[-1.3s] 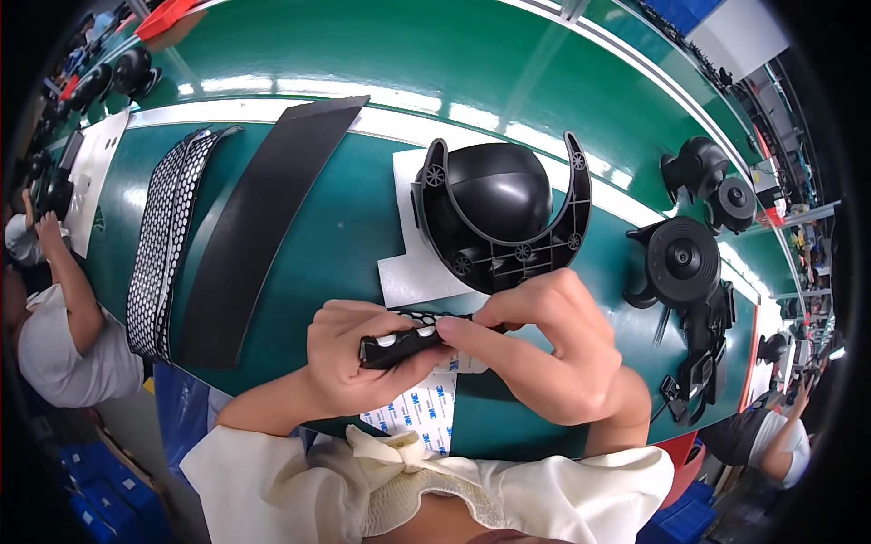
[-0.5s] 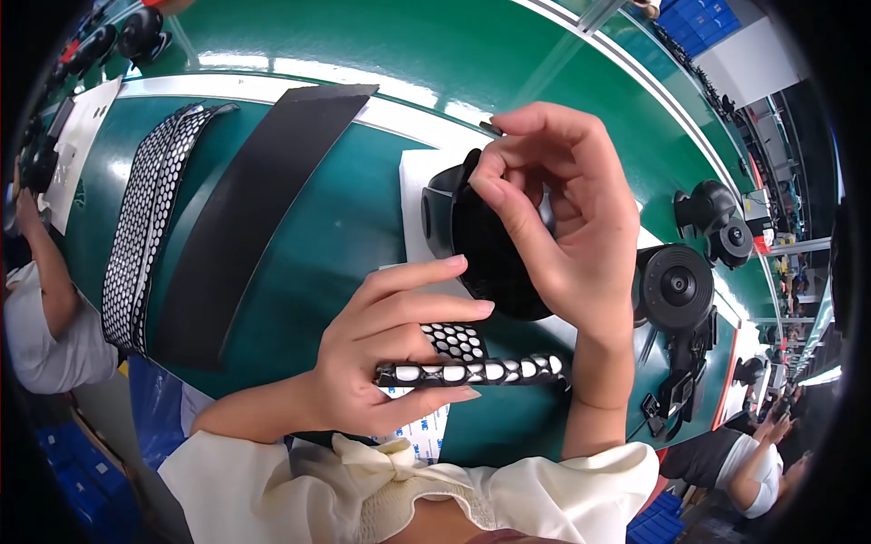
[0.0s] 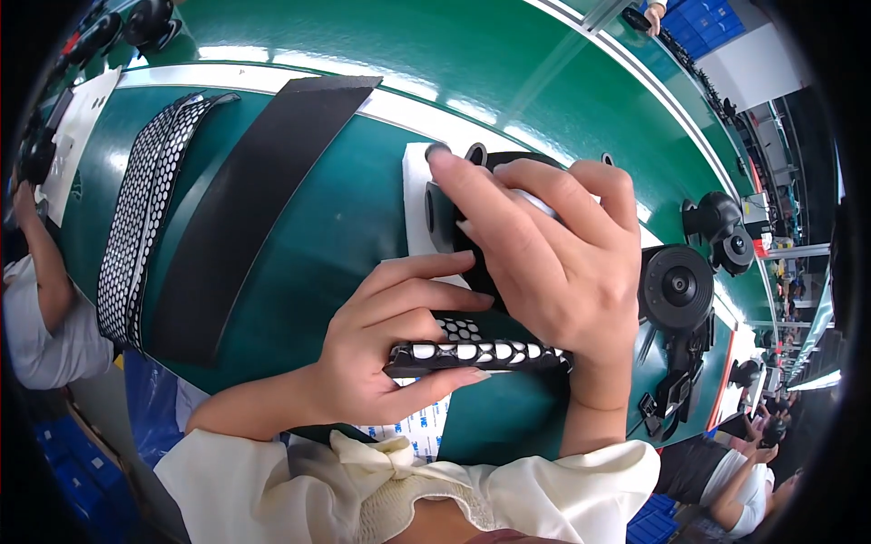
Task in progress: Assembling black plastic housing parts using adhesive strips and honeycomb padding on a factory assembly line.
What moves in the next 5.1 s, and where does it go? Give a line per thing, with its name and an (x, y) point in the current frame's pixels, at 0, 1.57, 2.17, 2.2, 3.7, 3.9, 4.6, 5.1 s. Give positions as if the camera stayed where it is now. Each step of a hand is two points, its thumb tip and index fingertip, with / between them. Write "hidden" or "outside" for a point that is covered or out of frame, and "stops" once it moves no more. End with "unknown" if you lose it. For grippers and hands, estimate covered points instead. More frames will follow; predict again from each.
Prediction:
honeycomb sheet of adhesive pads: (470, 354) (418, 317) (424, 348) (423, 348) (485, 367) (481, 365) stops
left hand: (467, 368)/(436, 355) (405, 339)/(385, 322) (448, 353)/(439, 335) (446, 355)/(438, 338) (475, 380)/(469, 339) (472, 380)/(466, 340) (470, 377)/(464, 340) (452, 374)/(447, 346)
right hand: (480, 228)/(459, 172) (646, 184)/(623, 154) (474, 364)/(473, 340) (474, 366)/(473, 343) (506, 271)/(512, 208) (504, 271)/(507, 208) (509, 313)/(495, 251) (546, 262)/(547, 253)

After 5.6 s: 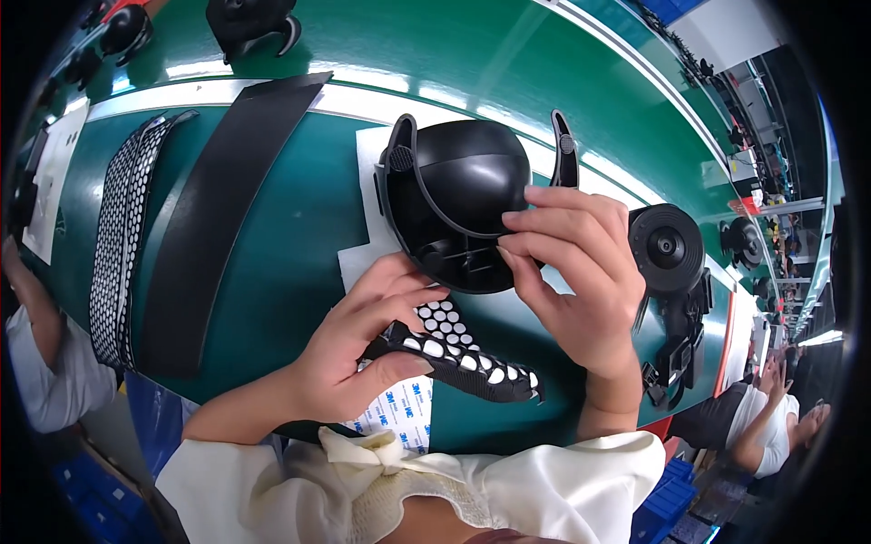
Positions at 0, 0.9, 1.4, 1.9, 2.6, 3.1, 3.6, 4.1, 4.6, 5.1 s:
honeycomb sheet of adhesive pads: (456, 356) (415, 330) (394, 353) (455, 362) (458, 360) (456, 357) (450, 360) stops
black round housing with crescent base: (467, 201) (459, 196) (459, 196) (459, 202) (457, 205) (451, 201) (448, 201) stops
left hand: (428, 372)/(422, 339) (415, 356)/(388, 292) (405, 361)/(403, 346) (442, 382)/(447, 360) (425, 381)/(442, 363) (421, 374)/(433, 353) (413, 382)/(424, 354) stops
right hand: (518, 252)/(520, 242) (457, 350)/(476, 300) (447, 373)/(445, 339) (541, 286)/(562, 228) (522, 300)/(518, 271) (520, 321)/(494, 292) (552, 285)/(579, 262) (561, 252)/(562, 249) (561, 252)/(566, 249) (580, 249)/(587, 242)

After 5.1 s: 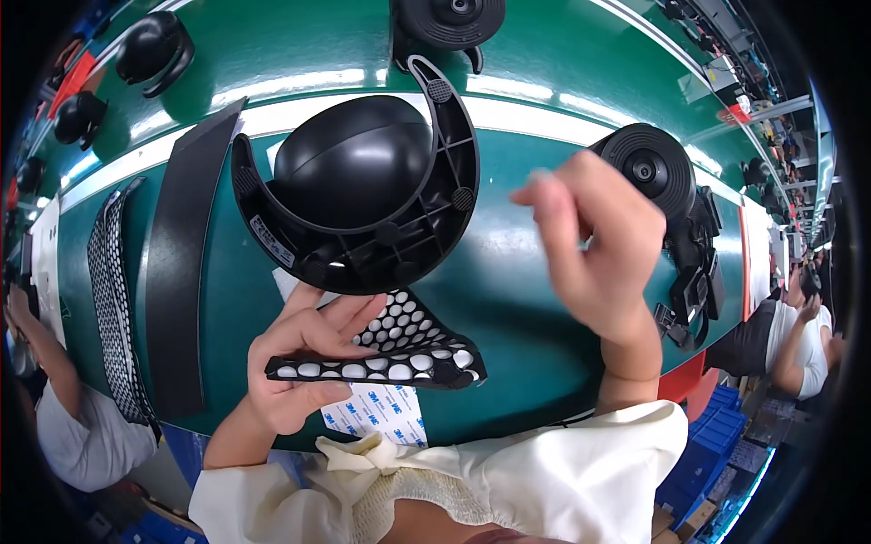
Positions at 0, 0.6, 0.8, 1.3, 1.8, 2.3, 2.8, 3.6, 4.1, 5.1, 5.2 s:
honeycomb sheet of adhesive pads: (391, 358) (387, 358) (385, 357) (401, 364) (393, 366) (394, 367) (395, 367) (397, 357) (377, 348) (307, 332) (303, 354)
black round housing with crescent base: (358, 190) (358, 187) (355, 189) (341, 202) (347, 196) (350, 197) (344, 209) outside (543, 3) stops
black round housing with crescent base: (152, 52) (152, 52) (152, 52) (152, 52) (152, 52) (152, 52) (152, 52) (152, 52) (243, 12) (349, 180) (349, 180)
left hand: (349, 391)/(362, 350) (346, 385)/(356, 351) (343, 387)/(356, 348) (368, 391)/(380, 361) (364, 396)/(380, 361) (373, 396)/(383, 371) (384, 394)/(388, 368) (398, 374)/(397, 352) (380, 367)/(370, 349) (292, 351)/(288, 338) (293, 372)/(274, 361)
right hand: (509, 198)/(518, 187) (452, 204)/(453, 199) (491, 153)/(461, 197) (412, 275)/(496, 80) (452, 225)/(507, 86) (440, 209)/(430, 140) (446, 199)/(443, 139) (431, 46)/(438, 35) outside (466, 214)/(468, 154) (492, 228)/(501, 194)

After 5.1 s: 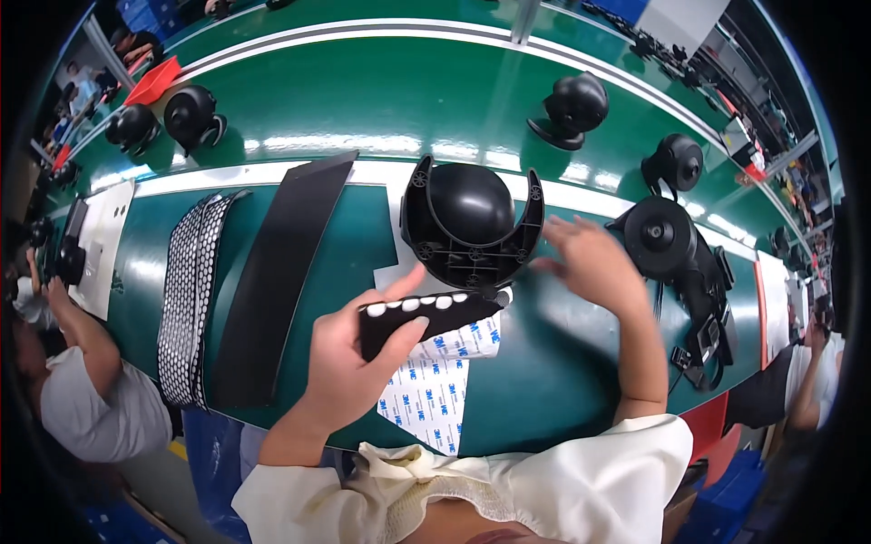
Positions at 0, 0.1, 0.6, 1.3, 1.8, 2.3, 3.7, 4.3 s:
honeycomb sheet of adhesive pads: (433, 316) (431, 328) (423, 333) (421, 302) (442, 293) (436, 293) (429, 294) (467, 307)
black round housing with crescent base: (470, 222) (470, 222) (470, 222) (470, 222) (450, 217) (445, 225) (465, 213) (468, 220)
left hand: (419, 328)/(415, 320) (420, 342)/(405, 333) (432, 347)/(438, 312) (430, 315)/(415, 305) (439, 308)/(411, 315) (435, 306)/(411, 309) (431, 303)/(410, 304) (436, 334)/(431, 299)
right hand: (531, 263)/(533, 220) (555, 261)/(561, 240) (495, 335)/(490, 308) (515, 308)/(503, 278) (436, 172)/(432, 130) (456, 205)/(409, 174) (544, 216)/(544, 192) (546, 266)/(532, 223)

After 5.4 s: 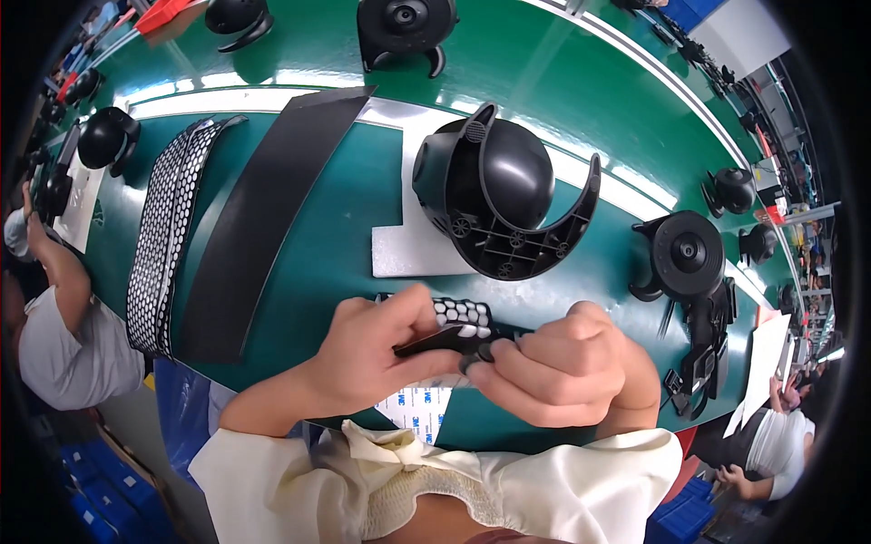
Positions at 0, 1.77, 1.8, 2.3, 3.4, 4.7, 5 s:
honeycomb sheet of adhesive pads: (452, 333) (472, 320) (474, 318) (476, 317) (485, 325) (484, 323) (476, 312)
black round housing with crescent base: (501, 194) (465, 179) (467, 178) (486, 189) (493, 190) (482, 186) (497, 193)
left hand: (461, 360)/(422, 340) (465, 330)/(460, 295) (466, 329)/(460, 293) (462, 324)/(455, 286) (469, 335)/(437, 321) (473, 320)/(466, 300) (451, 331)/(423, 296)
right hand: (497, 356)/(482, 372) (471, 219)/(483, 159) (473, 221)/(487, 160) (520, 248)/(507, 196) (527, 247)/(531, 230) (486, 228)/(478, 211) (505, 355)/(523, 273)

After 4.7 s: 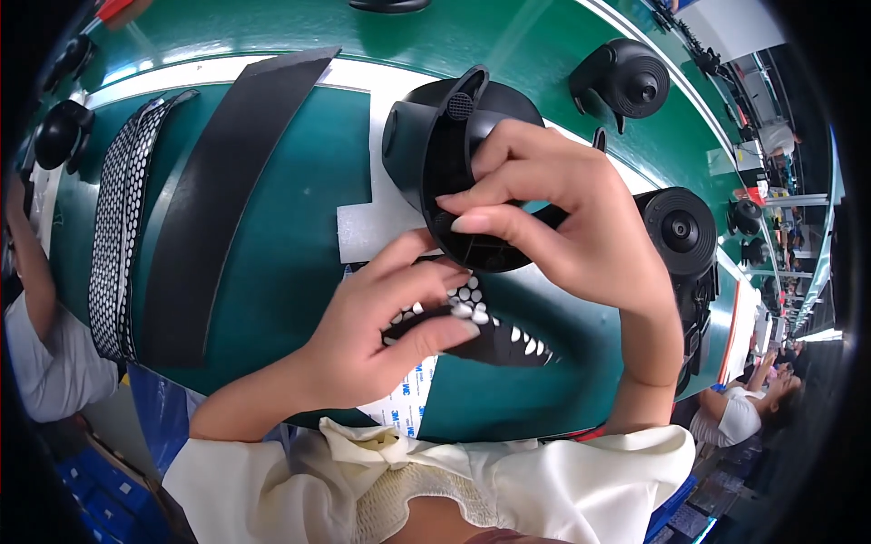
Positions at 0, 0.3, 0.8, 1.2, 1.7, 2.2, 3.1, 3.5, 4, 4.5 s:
honeycomb sheet of adhesive pads: (474, 330) (468, 325) (439, 331) (449, 343) (469, 333) (482, 348) (480, 352) (479, 353) (473, 350) (481, 349)
black round housing with crescent base: (470, 163) (487, 172) (487, 172) (487, 172) (487, 174) (485, 173) (481, 175) stops
left hand: (461, 328)/(453, 303) (437, 344)/(403, 306) (453, 359)/(434, 337) (459, 372)/(428, 346) (452, 318)/(441, 318) (446, 342)/(451, 344) (448, 346)/(456, 345) (452, 354)/(459, 350) (450, 348)/(457, 350) (436, 342)/(445, 343)
right hand: (479, 222)/(470, 200) (500, 375)/(525, 283) (498, 362)/(512, 346) (482, 383)/(521, 309) (544, 323)/(594, 300) (510, 281)/(543, 225) (513, 282)/(559, 257) (513, 280)/(555, 260) (527, 260)/(565, 235) (564, 247)/(563, 235)

